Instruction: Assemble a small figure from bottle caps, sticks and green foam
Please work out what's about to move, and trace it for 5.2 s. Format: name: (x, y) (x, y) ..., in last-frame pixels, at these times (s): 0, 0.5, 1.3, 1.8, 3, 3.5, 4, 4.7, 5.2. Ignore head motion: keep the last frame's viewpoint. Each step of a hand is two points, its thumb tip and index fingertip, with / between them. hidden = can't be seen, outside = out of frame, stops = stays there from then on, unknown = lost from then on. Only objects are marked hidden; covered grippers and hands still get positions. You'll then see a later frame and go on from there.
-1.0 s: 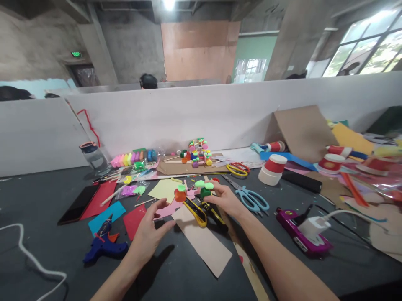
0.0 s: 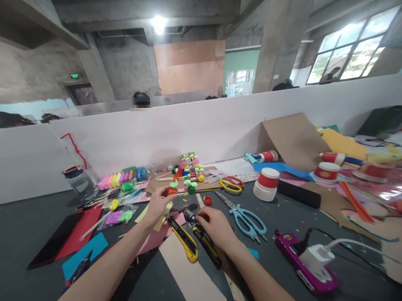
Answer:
bottle-cap figure with pink sticks and green foam: (182, 189) (185, 185) (189, 181) hidden (178, 248) (167, 267) (160, 252) stops
right hand: (193, 216)/(194, 209) (197, 215)/(198, 210) (198, 215)/(201, 219) (199, 214)/(201, 219) unknown

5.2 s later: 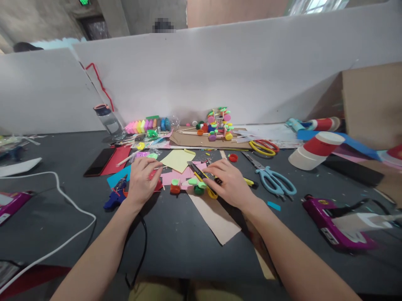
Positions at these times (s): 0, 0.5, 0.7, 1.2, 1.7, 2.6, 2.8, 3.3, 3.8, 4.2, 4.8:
bottle-cap figure with pink sticks and green foam: (188, 187) (188, 186) (189, 187) (196, 194) stops
left hand: (162, 167)/(162, 166) (166, 183)/(175, 173) (168, 190)/(178, 177) (178, 199)/(188, 192) (186, 189)/(192, 184) (190, 190)/(196, 182) (190, 191)/(195, 182) (187, 188)/(193, 180) (183, 183)/(191, 171) (184, 186)/(195, 176) (189, 190)/(196, 178)
right hand: (203, 178)/(202, 169) (196, 187)/(194, 174) (198, 184)/(197, 171) (200, 181)/(199, 170) (203, 181)/(199, 181) (205, 186)/(193, 184) (204, 185)/(195, 182) (204, 180)/(201, 180) (206, 186)/(195, 175) (208, 189)/(194, 175) (197, 186)/(194, 179)

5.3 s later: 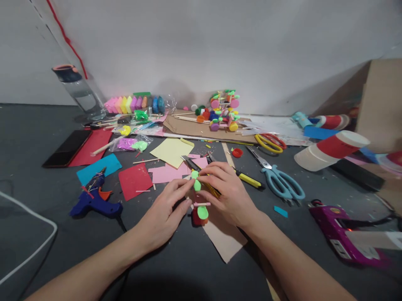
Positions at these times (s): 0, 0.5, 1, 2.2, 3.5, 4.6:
left hand: (190, 198)/(202, 179) (189, 198)/(199, 181) (190, 199)/(200, 182) (194, 191)/(198, 180) stops

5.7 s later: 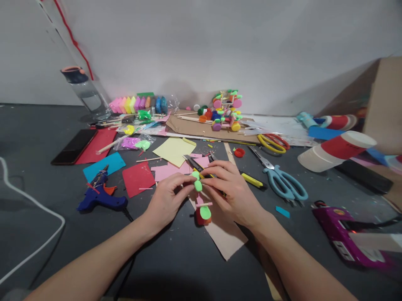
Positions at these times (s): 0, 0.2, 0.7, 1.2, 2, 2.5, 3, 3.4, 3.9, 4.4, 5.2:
left hand: (194, 185)/(198, 182) (194, 185)/(198, 181) (199, 191)/(201, 181) (196, 188)/(194, 187) (197, 188)/(195, 191) (198, 191)/(200, 182) (198, 191)/(200, 183) (199, 193)/(200, 182) (194, 185)/(195, 186) (194, 186)/(195, 186) (199, 193)/(201, 183)
right hand: (206, 184)/(197, 185) (206, 185)/(197, 186) (202, 189)/(197, 183) (204, 187)/(201, 187) (203, 187)/(204, 190) (201, 190)/(197, 183) (202, 189)/(197, 183) (202, 189)/(197, 184) (205, 187)/(202, 191) (205, 186)/(200, 187) (201, 189)/(198, 186)

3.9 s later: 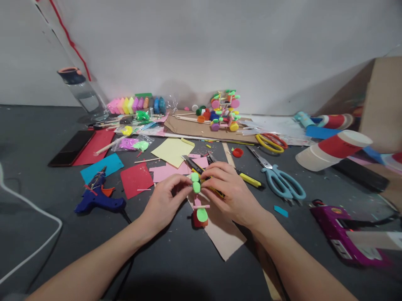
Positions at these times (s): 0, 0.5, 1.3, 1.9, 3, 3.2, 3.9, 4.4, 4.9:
left hand: (192, 186)/(193, 187) (192, 186)/(193, 187) (197, 193)/(199, 184) (197, 193)/(199, 185) (196, 192)/(199, 187) (196, 194)/(198, 183) (191, 187)/(195, 186) (191, 190)/(194, 185) (194, 191)/(195, 187)
right hand: (203, 188)/(201, 192) (204, 187)/(198, 188) (199, 189)/(196, 186) (200, 189)/(195, 186) (200, 189)/(195, 185) (201, 190)/(197, 186) (202, 187)/(197, 189) (203, 188)/(201, 190) (202, 189)/(200, 191)

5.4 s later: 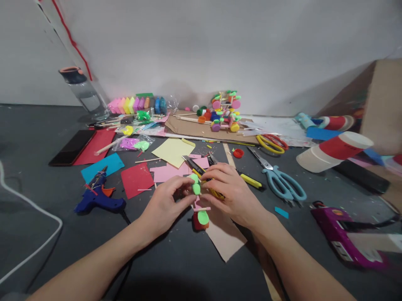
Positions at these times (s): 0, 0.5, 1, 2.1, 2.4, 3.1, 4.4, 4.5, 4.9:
bottle-cap figure with pink sticks and green foam: (199, 202) (198, 203) (198, 201) (195, 200) (190, 197) (191, 194) (192, 173) (189, 175) (182, 183)
left hand: (196, 194)/(197, 186) (196, 196)/(198, 186) (180, 188)/(186, 179) (176, 193)/(185, 178) (173, 190)/(180, 173) (171, 187)/(175, 169) (194, 200)/(192, 186) (193, 194)/(193, 185) (182, 179)/(190, 183)
right hand: (200, 193)/(202, 193) (199, 193)/(202, 192) (209, 179)/(209, 179) (197, 198)/(200, 195) (204, 192)/(197, 193) (192, 220)/(201, 206) (203, 193)/(204, 188) (202, 195)/(203, 189) (184, 212)/(188, 187)

